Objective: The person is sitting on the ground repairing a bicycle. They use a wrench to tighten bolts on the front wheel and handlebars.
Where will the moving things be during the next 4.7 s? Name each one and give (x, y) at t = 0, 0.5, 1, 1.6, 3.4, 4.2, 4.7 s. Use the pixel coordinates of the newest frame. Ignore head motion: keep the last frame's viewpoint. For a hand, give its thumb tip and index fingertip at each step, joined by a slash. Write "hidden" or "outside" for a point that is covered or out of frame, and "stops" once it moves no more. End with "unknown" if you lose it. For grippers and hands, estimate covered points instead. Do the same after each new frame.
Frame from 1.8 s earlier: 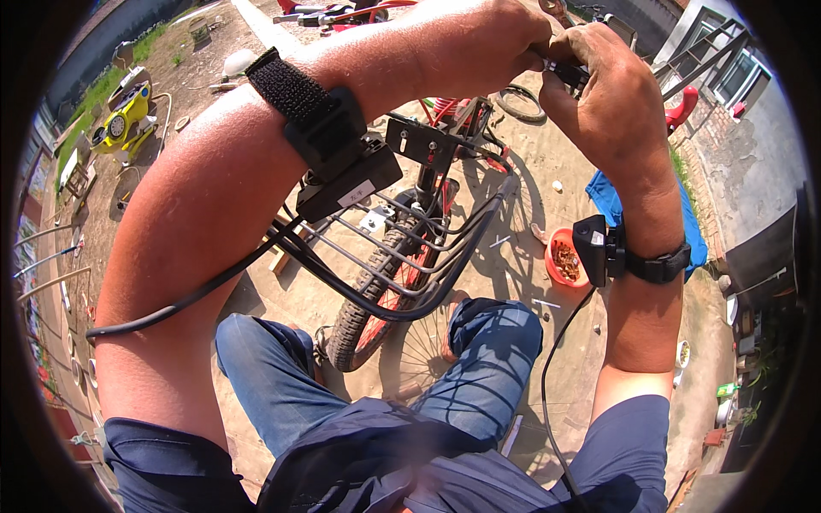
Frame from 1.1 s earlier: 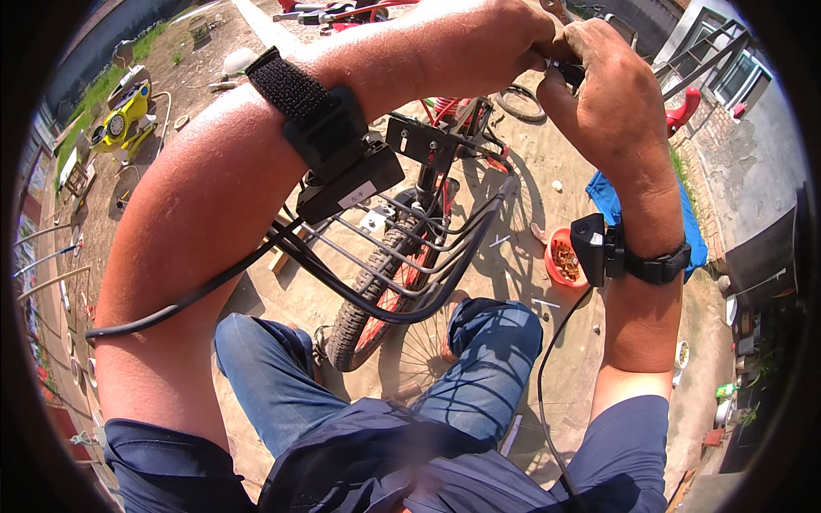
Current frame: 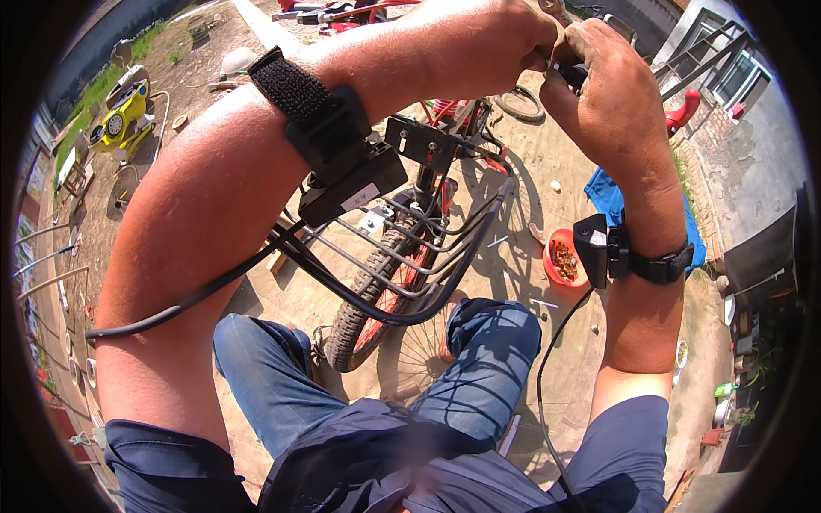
open-end metal wrench: (557, 10) (553, 9) (552, 8) (558, 12) (234, 290) (228, 285) (234, 285)
red and black bicycle with front basket: (427, 186) (427, 184) (426, 184) (428, 185) (379, 214) (433, 182) (432, 186)
left hand: (547, 56)/(537, 46) (551, 55)/(542, 46) (546, 51)/(537, 46) (550, 44)/(540, 41) (255, 317)/(279, 321) (241, 293)/(254, 297) (246, 293)/(259, 299)
right hand: (555, 74)/(564, 55) (554, 72)/(554, 49) (552, 70)/(554, 51) (551, 76)/(562, 44) (644, 199)/(682, 121) (602, 98)/(625, 80) (603, 84)/(629, 71)

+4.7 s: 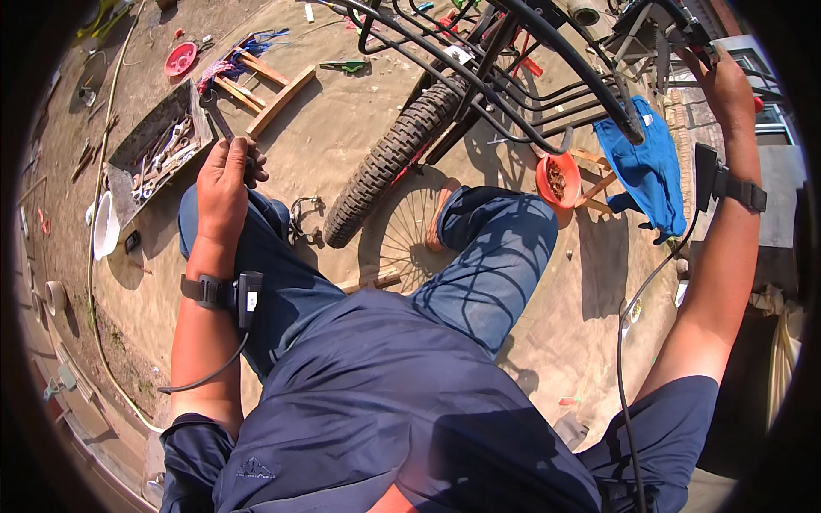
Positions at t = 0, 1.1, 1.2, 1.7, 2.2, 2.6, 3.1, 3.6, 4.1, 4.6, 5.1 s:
open-end metal wrench: (224, 130) (227, 127) (228, 126) (229, 125) (305, 114) (373, 121) (377, 128) (387, 136) (395, 138) (392, 142) (364, 84)
red and black bicycle with front basket: (485, 58) (494, 56) (495, 55) (501, 45) (503, 47) (513, 51) (500, 55) (503, 63) (497, 60) (508, 63) (526, 81)
left hand: (239, 140)/(253, 149) (242, 143)/(256, 149) (243, 142)/(257, 149) (247, 142)/(260, 149) (318, 136)/(326, 146) (372, 145)/(369, 157) (394, 159)/(374, 160) (403, 166)/(380, 164) (416, 181)/(385, 159) (413, 173)/(386, 166) (378, 100)/(388, 93)
right hand: (683, 48)/(703, 52) (690, 49)/(705, 49) (689, 49)/(705, 50) (705, 52)/(723, 64) (715, 66)/(712, 59) (735, 125)/(743, 130) (510, 123)/(509, 137) (519, 121)/(494, 138) (504, 109)/(479, 113) (512, 116)/(488, 122) (470, 124)/(455, 125)

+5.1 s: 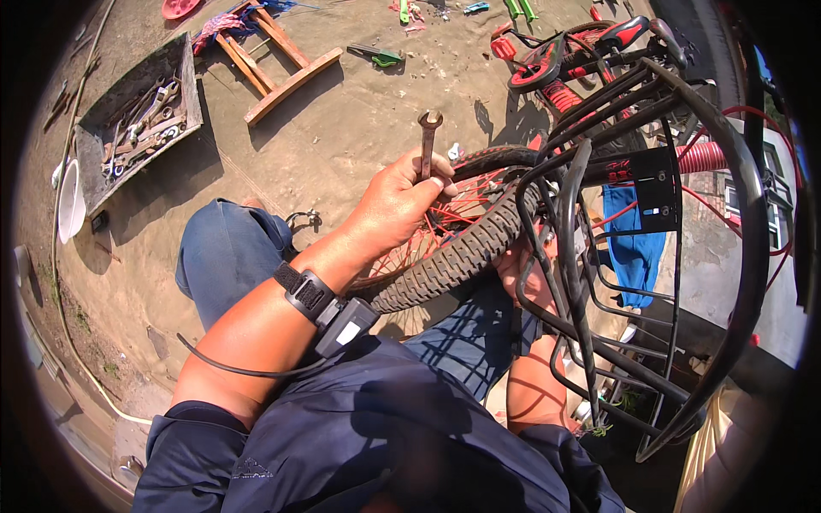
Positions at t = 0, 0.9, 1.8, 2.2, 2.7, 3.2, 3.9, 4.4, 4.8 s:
open-end metal wrench: (427, 150) hidden hidden (407, 166) hidden hidden hidden hidden hidden
red and black bicycle with front basket: (577, 173) (528, 168) (536, 154) (525, 139) (540, 157) (542, 158) (538, 166) stops
left hand: (440, 181)/(452, 173) (469, 191)/(468, 184) (476, 177)/(475, 171) (406, 189)/(403, 195) (412, 231)/(397, 225) (415, 234)/(401, 220) (416, 225)/(401, 227) (395, 214)/(382, 218) (396, 217)/(385, 222)
right hand: (512, 207)/(494, 198) (491, 236)/(484, 226) (487, 214)/(478, 200) (482, 209)/(479, 198) (528, 225)/(538, 215) (524, 211)/(539, 176) (521, 206)/(546, 189) (524, 212)/(534, 203) (529, 212)/(535, 205)

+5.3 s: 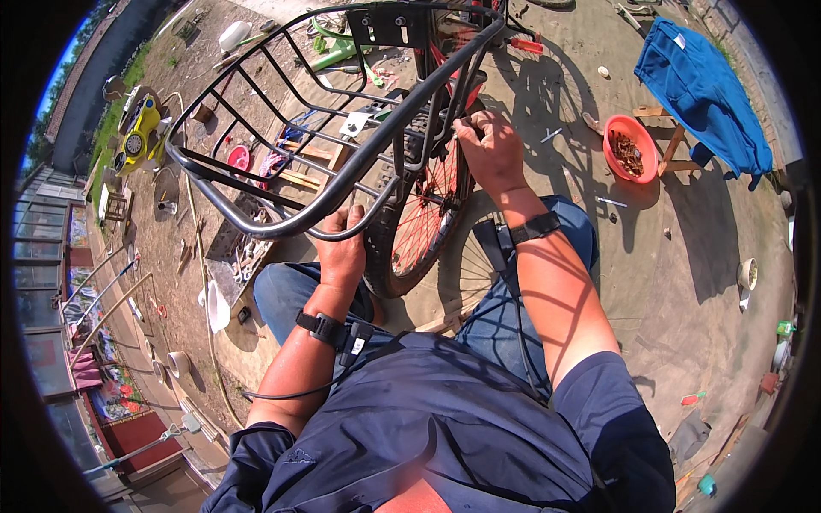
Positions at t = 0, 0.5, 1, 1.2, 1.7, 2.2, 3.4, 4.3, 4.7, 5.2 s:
left hand: (356, 208)/(359, 219) (355, 210)/(361, 220) (357, 211)/(360, 222) (359, 211)/(361, 221) (356, 209)/(360, 221) (376, 211)/(365, 221) (379, 211)/(363, 221) (350, 177)/(352, 170) (342, 144)/(345, 137) (330, 119)/(343, 113)
right hand: (459, 124)/(467, 125) (458, 124)/(466, 122) (458, 112)/(457, 100) (458, 108)/(454, 101) (454, 107)/(453, 101) (457, 108)/(454, 103) (467, 146)/(469, 138) (452, 128)/(469, 103) (445, 136)/(461, 91) (435, 125)/(448, 87)

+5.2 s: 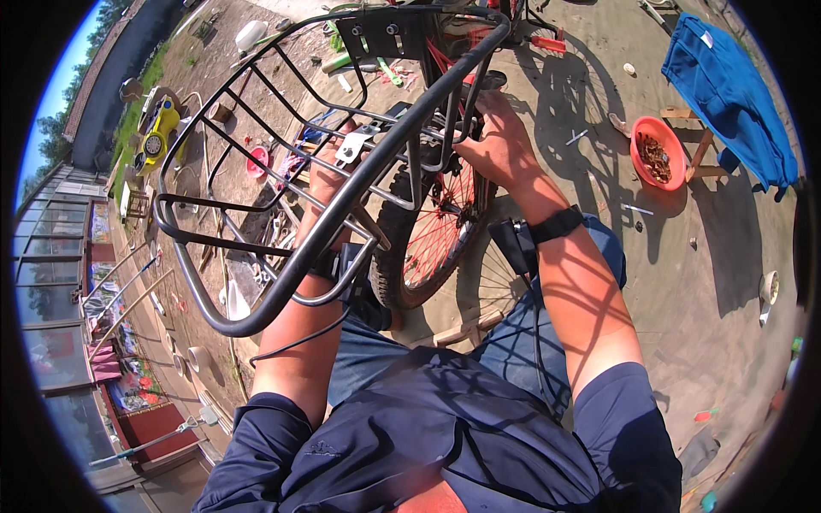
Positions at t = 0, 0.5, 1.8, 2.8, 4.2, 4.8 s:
red and black bicycle with front basket: (434, 103) (434, 111) stops
left hand: (338, 129)/(353, 122) (348, 152)/(343, 132) (376, 146)/(378, 127) (384, 142)/(394, 128) (363, 134)/(364, 114) (376, 145)/(377, 123)

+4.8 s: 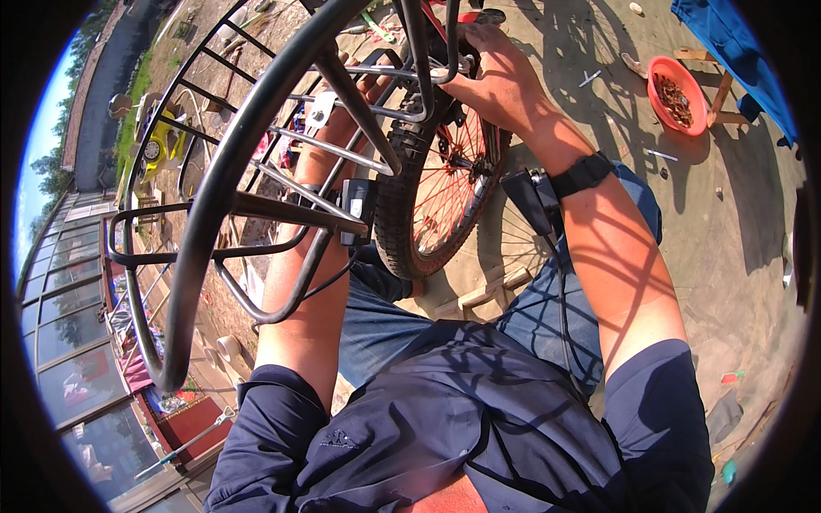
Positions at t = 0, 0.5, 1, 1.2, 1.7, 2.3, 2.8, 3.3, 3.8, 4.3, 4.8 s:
left hand: (368, 106)/(365, 83) (350, 82)/(363, 80) (353, 78)/(356, 75) (348, 78)/(348, 70) (373, 98)/(381, 79) (356, 96)/(369, 83) (367, 97)/(362, 87) (369, 94)/(363, 87) (374, 92)/(367, 89) (373, 88)/(367, 90) (382, 90)/(370, 72)

